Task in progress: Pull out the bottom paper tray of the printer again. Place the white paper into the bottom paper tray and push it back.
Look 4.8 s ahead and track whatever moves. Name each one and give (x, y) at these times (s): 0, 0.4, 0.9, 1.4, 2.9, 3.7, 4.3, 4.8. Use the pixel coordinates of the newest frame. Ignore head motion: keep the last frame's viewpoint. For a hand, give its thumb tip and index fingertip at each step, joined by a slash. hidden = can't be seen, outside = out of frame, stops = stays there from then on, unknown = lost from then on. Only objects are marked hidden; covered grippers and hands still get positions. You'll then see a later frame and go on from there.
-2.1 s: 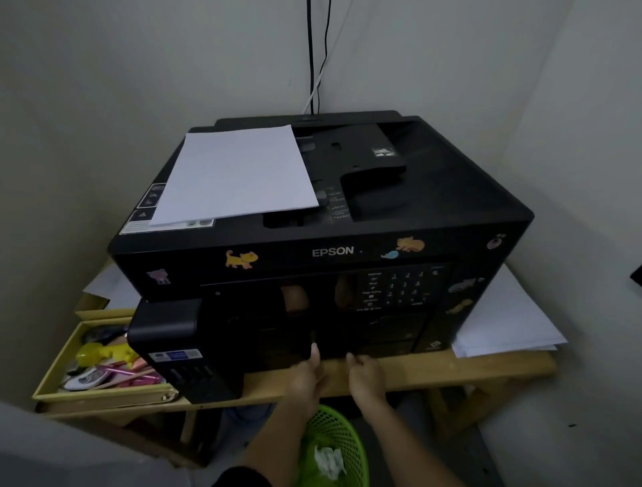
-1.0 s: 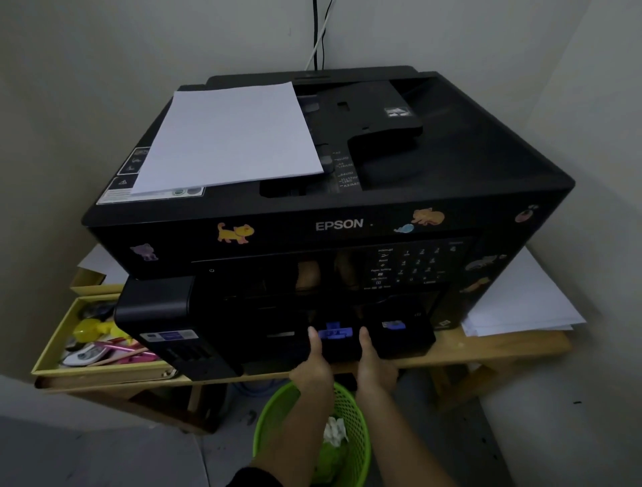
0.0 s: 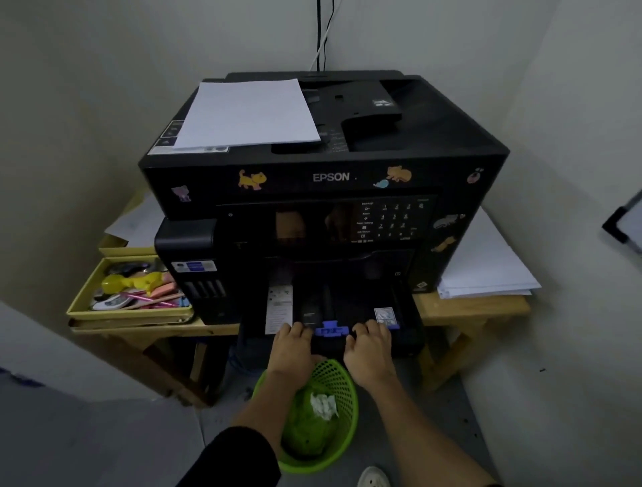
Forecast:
stack of white paper: (249, 112) (249, 112) (249, 112) (249, 112) (244, 107) outside outside (303, 43)
black printer paper tray: (329, 319) (337, 352) (341, 366) (341, 367) hidden hidden hidden (332, 360)
left hand: (325, 351)/(308, 324) (317, 424)/(312, 392) (325, 466)/(314, 422) (322, 464)/(310, 426) (250, 118)/(245, 122) (173, 8)/(169, 29) (190, 71)/(185, 34) (223, 74)/(220, 45)
right hand: (350, 333)/(353, 329) (358, 382)/(370, 379) (362, 408)/(377, 405) (362, 411)/(374, 405) (299, 99)/(296, 108) (290, 53)/(288, 33) (298, 60)/(300, 45) (379, 106)/(365, 97)

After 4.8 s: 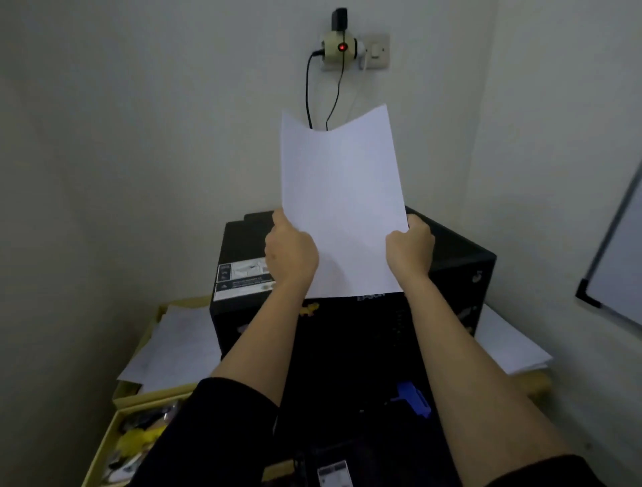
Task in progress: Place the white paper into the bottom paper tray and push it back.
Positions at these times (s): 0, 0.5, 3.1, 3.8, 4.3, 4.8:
stack of white paper: (342, 208) (424, 350) (399, 459) (396, 458) (401, 461) (407, 467)
black printer paper tray: (376, 457) (376, 457) (376, 457) (376, 457) (376, 457) outside
left hand: (284, 234)/(277, 213) (361, 390)/(346, 364) (341, 478)/(328, 466) outside outside outside
right hand: (403, 241)/(395, 238) (480, 392)/(479, 387) (444, 459)/(450, 460) (457, 461)/(448, 469) outside/(417, 485) outside

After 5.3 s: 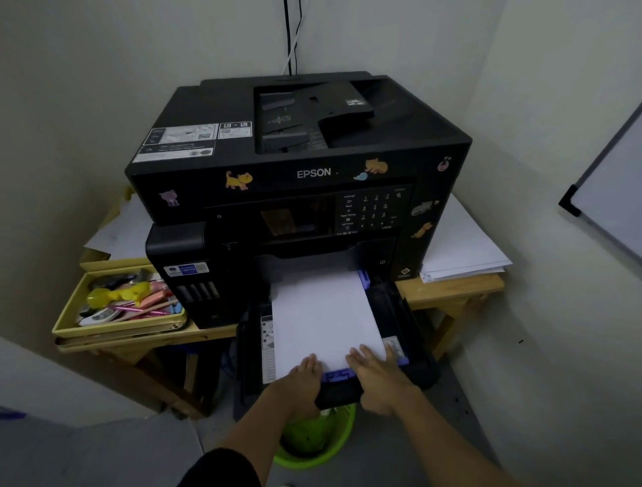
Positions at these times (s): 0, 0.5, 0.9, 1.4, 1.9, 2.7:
black printer paper tray: (333, 339) (331, 336) (330, 337) (323, 310) (316, 288) (317, 276)
left hand: (320, 408)/(317, 354) (309, 367)/(253, 356) (301, 380)/(256, 369) (297, 346)/(263, 336) (263, 282)/(266, 293) (251, 264)/(266, 266)
right hand: (366, 391)/(348, 350) (374, 367)/(406, 332) (374, 350)/(413, 384) (361, 320)/(390, 340) (361, 277)/(357, 276) (381, 246)/(359, 257)

